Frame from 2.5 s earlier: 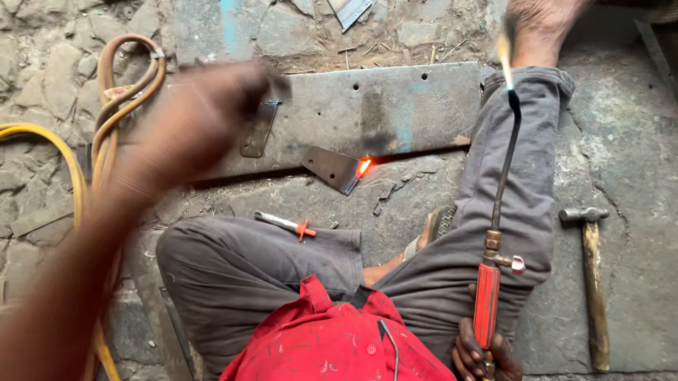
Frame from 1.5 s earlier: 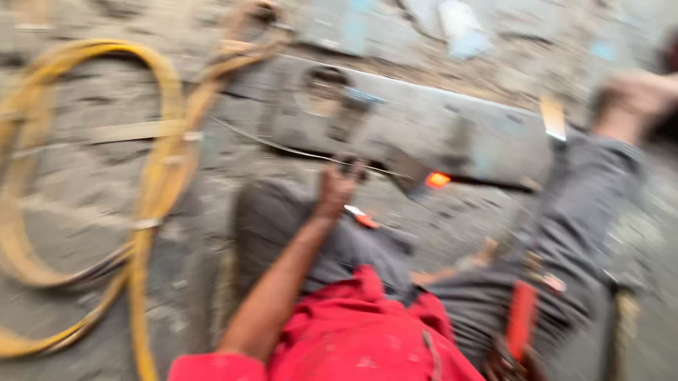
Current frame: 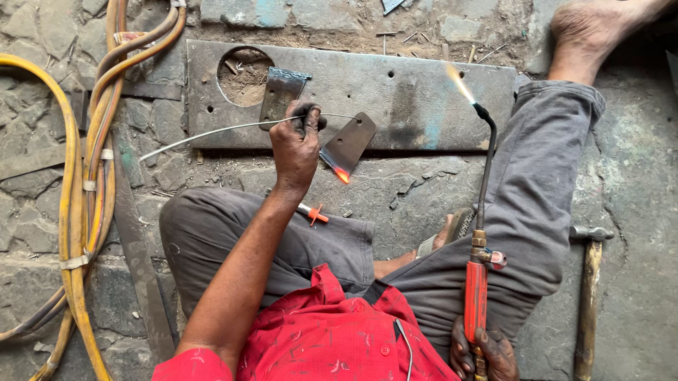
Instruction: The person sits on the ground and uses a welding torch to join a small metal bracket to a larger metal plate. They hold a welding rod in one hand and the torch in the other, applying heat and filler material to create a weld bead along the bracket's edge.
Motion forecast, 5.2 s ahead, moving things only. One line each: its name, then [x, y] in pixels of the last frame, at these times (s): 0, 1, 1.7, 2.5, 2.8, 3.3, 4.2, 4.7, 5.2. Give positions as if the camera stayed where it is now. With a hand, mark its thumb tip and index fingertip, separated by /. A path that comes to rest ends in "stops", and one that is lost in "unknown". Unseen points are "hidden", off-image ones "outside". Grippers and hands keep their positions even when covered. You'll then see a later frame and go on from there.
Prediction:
gas welding torch with red handle: [478, 252] [453, 250] [436, 257] [430, 260] [431, 260] [431, 258] [429, 258] [429, 257] hidden
thin filler welding rod: [246, 125] [239, 189] [249, 215] [262, 209] [260, 208] [258, 205] stops
small tapered metal bracket: [347, 146] [345, 127] stops
left hand: [318, 111]/[322, 109] [298, 145]/[298, 148] [324, 164]/[321, 158] [336, 170]/[336, 162] stops
right hand: [485, 331]/[461, 321] [452, 328]/[462, 294] [430, 329]/[447, 299] [426, 330]/[441, 299] stops

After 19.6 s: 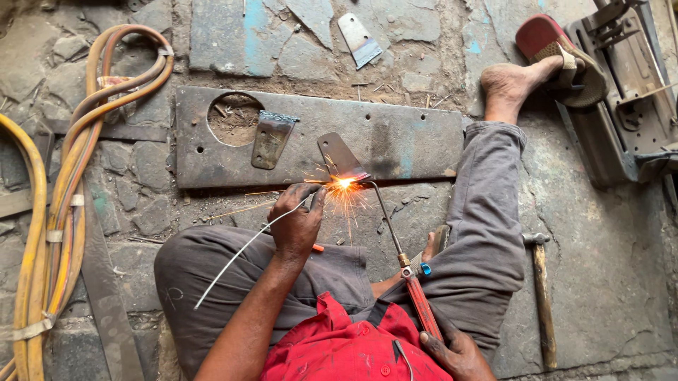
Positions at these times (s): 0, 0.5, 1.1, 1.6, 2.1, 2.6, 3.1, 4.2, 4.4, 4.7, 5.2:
thin filler welding rod: [260, 232] [259, 241] [258, 241] [242, 262] [243, 256] [242, 254] [247, 250] stops
left hand: [322, 191]/[316, 186] [322, 191]/[316, 186] [322, 188]/[316, 183] [307, 200]/[301, 193] [308, 200]/[303, 195] [311, 199]/[304, 194] [313, 200]/[307, 195] stops

